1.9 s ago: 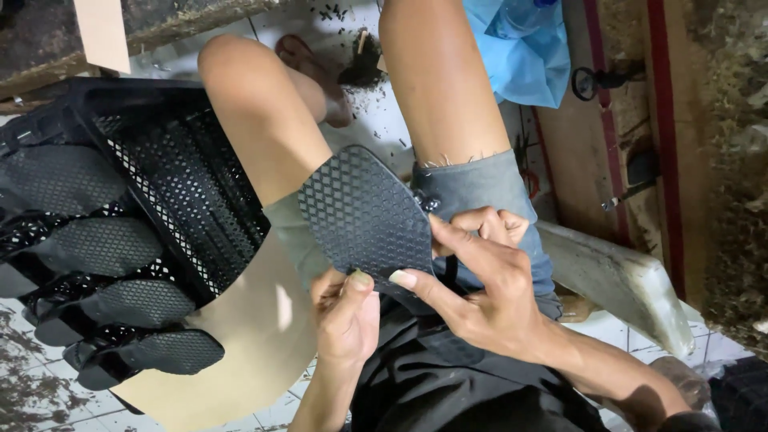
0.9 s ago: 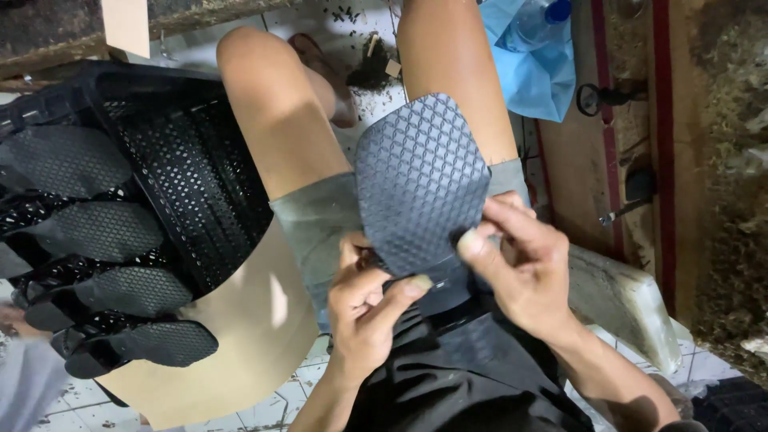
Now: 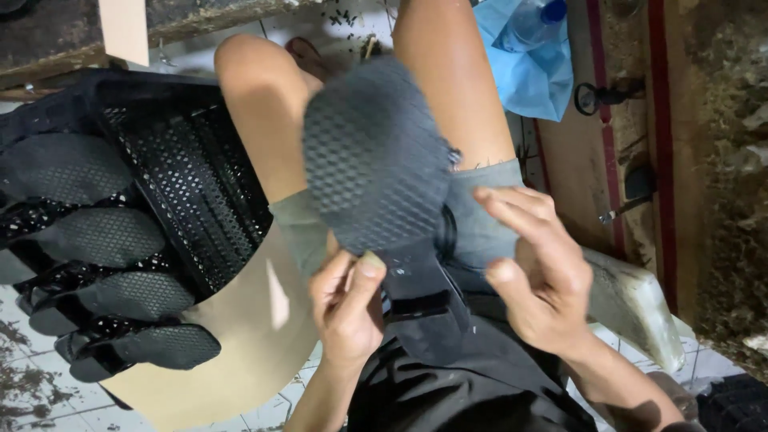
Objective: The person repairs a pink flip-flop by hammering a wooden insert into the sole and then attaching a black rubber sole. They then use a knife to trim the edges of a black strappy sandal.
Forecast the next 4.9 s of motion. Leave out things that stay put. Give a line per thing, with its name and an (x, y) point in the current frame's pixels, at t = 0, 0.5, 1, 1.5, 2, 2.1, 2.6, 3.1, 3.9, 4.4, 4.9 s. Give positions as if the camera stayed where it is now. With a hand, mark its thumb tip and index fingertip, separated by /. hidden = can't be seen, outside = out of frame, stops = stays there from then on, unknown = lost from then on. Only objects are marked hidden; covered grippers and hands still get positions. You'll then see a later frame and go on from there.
black strappy sandal with textured sole: (390, 210) (309, 222) (363, 234) (382, 208) (375, 210) (375, 208) (371, 210) (376, 195) (517, 156) (523, 142) (483, 150)
left hand: (374, 261)/(374, 286) (349, 278)/(354, 270) (441, 309)/(400, 325) (424, 213)/(440, 188) (414, 212)/(433, 190) (415, 213)/(433, 189) (414, 216)/(425, 194) (413, 231)/(434, 214) (501, 313)/(422, 268) (483, 294)/(437, 233) (429, 262)/(443, 268)
right hand: (494, 265)/(487, 204) (438, 362)/(463, 248) (454, 287)/(463, 214) (466, 232)/(473, 174) (465, 216)/(457, 178) (459, 222)/(453, 182) (451, 225)/(444, 187) (453, 222)/(452, 180) (517, 277)/(485, 217) (495, 273)/(500, 213) (480, 280)/(480, 224)

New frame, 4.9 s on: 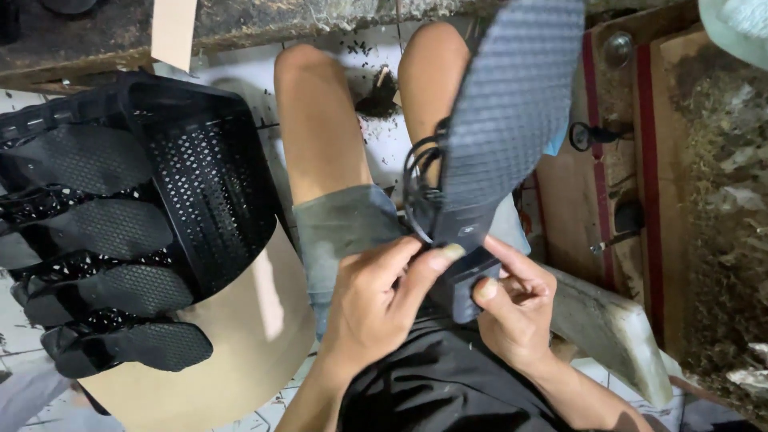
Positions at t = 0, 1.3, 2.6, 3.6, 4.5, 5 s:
black strappy sandal with textured sole: (492, 162) (447, 238) (433, 248) (433, 184) hidden hidden
left hand: (439, 258)/(450, 266) (421, 269)/(391, 257) (433, 230)/(426, 232) (428, 179)/(416, 172) (492, 109)/(490, 106) unknown
right hand: (483, 284)/(483, 234) (448, 269)/(469, 278) (439, 244)/(462, 193) (440, 135)/(463, 163) unknown

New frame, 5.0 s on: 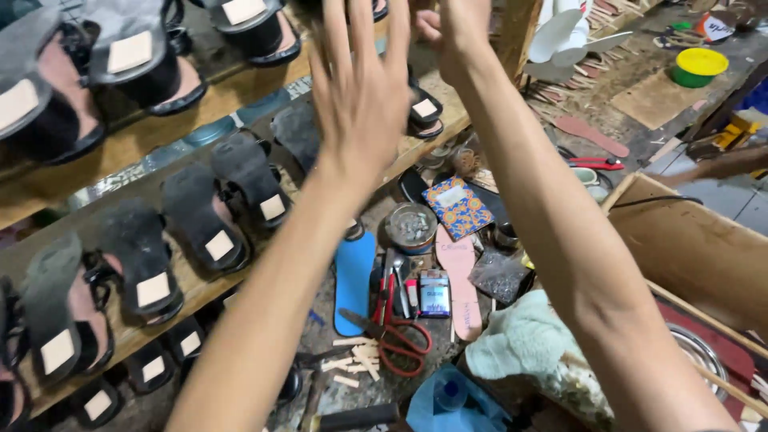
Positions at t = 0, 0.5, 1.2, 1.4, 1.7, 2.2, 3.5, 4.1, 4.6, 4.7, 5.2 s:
black strappy heeled sandal: hidden (476, 10) (501, 50) (535, 66) (671, 222) (715, 302) (690, 311) (667, 294) (704, 280) (671, 284) outside
black strappy heeled sandal: (366, 10) (397, 9) outside (370, 1) hidden hidden (617, 274) (607, 265) (606, 263) (608, 263) (618, 261)
left hand: (400, 68)/(393, 9) (363, 24)/outside outside outside (470, 117)/(479, 97) (541, 184)/(525, 161) (640, 294)/(594, 303) (626, 324)/(584, 287) (628, 311)/(588, 286) (632, 305)/(588, 281) (644, 305)/(599, 276)
right hand: outside (492, 6)/(481, 12) (532, 125)/(524, 115) (564, 152)/(562, 139) (729, 328)/(723, 298) (739, 341)/outside (688, 367)/(694, 339) (644, 344)/(692, 335) (675, 333)/(717, 322) (660, 334)/(700, 321) outside

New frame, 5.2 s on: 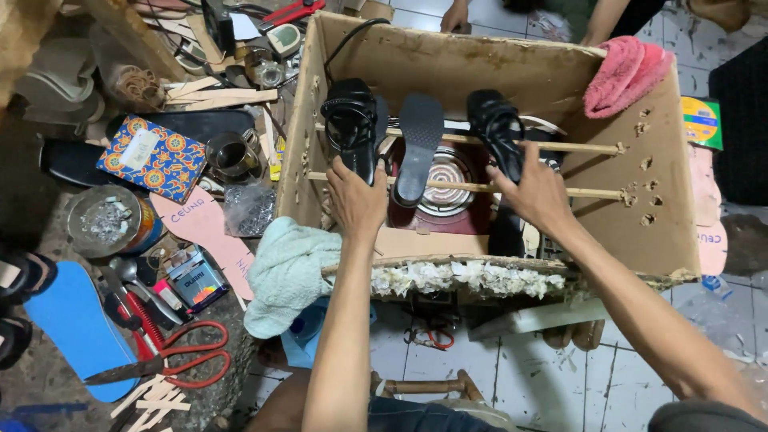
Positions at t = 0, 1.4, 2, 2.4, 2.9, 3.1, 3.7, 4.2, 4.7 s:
black strappy heeled sandal: (498, 134) (507, 154) (510, 151) (508, 149) (506, 152) (506, 152) (506, 152) hidden hidden
black strappy heeled sandal: (353, 128) (550, 136) (558, 151) (561, 161) (561, 161) (561, 161) (561, 161) hidden hidden
black rubber sole: (379, 122) (379, 122) (379, 122) (379, 122) (371, 137) (368, 134) (373, 147) (373, 147) hidden
black rubber sole: (416, 146) (436, 155) (440, 142) (441, 139) (433, 139) (426, 137) (411, 169) (376, 292) hidden
left hand: (382, 168)/(340, 158) (468, 231)/(445, 197) (433, 206)/(429, 178) (449, 205)/(437, 170) (382, 192)/(367, 171) (383, 190)/(367, 172) (333, 309)/(318, 293) outside outside
right hand: (488, 175)/(515, 152) (545, 184)/(557, 165) (511, 209)/(526, 181) (486, 210)/(512, 176) (417, 210)/(409, 177) (414, 209)/(406, 177) (407, 209)/(406, 178) outside outside

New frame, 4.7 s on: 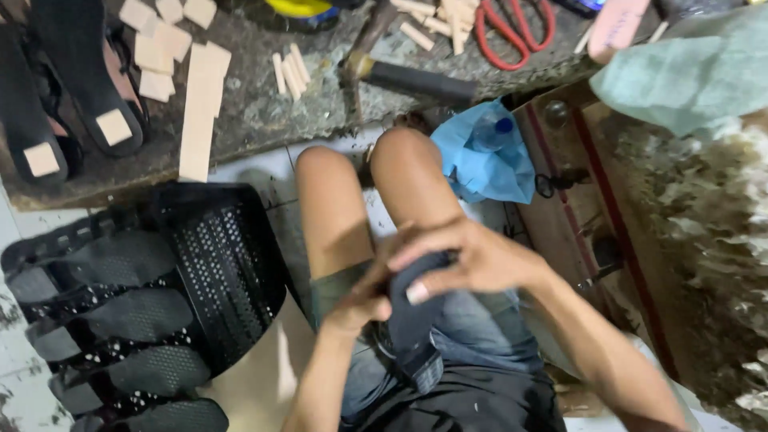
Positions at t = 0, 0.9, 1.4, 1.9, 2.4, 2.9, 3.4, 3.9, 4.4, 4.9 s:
black strappy sandal with textured sole: (415, 314) (394, 282) (395, 275) (398, 270) (397, 273) (398, 270) (398, 268) (398, 273) (394, 295) (395, 339)
cobbler's hammer with flat blade-like head: (382, 72) (474, 247) (477, 237) (479, 229) (483, 241) (482, 251) (479, 236) (475, 230) (503, 264) (542, 347)
left hand: (390, 299)/(410, 241) (385, 273)/(375, 216) (397, 266)/(377, 215) (402, 272)/(381, 215) (407, 280)/(378, 211) (410, 277)/(379, 211) (408, 274)/(379, 210) (408, 266)/(380, 215) (403, 282)/(393, 240) (417, 368)/(420, 311)
right hand: (417, 286)/(393, 256) (446, 262)/(443, 245) (451, 248)/(447, 238) (451, 249)/(445, 237) (455, 256)/(451, 244) (452, 260)/(451, 254) (444, 248)/(443, 243) (442, 251)/(443, 240) (458, 286)/(457, 265) (487, 372)/(484, 342)

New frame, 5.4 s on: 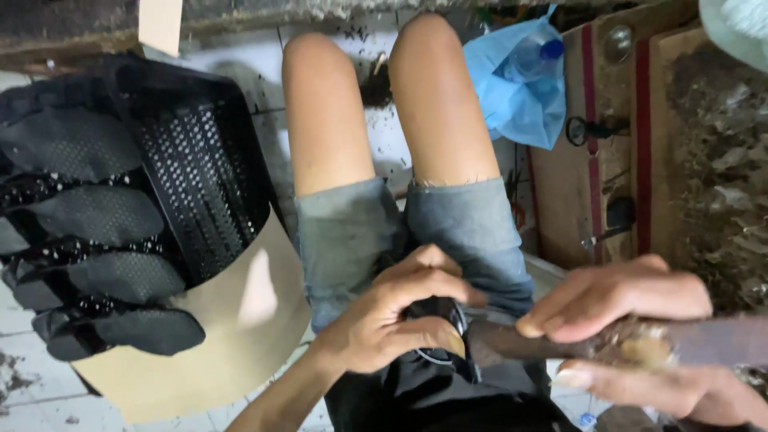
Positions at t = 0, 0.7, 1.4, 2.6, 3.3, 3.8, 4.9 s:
black strappy sandal with textured sole: (442, 334) (486, 294) (406, 223) (399, 221) (400, 217) (400, 207) (403, 214)
cobbler's hammer with flat blade-like head: (634, 344) (678, 346) (607, 374) (540, 283) (528, 250) (525, 266) (535, 243)
left hand: (457, 330)/(479, 298) (508, 336)/(518, 237) (461, 319)/(425, 250) (427, 288)/(417, 244) (435, 282)/(438, 261) (436, 274)/(437, 269) (431, 263)/(444, 261)
right hand: (556, 355)/(548, 322) (572, 389)/(576, 286) (550, 372)/(532, 333) (504, 298)/(498, 274) (486, 277)/(483, 254) (498, 277)/(492, 264) (488, 254)/(491, 234)

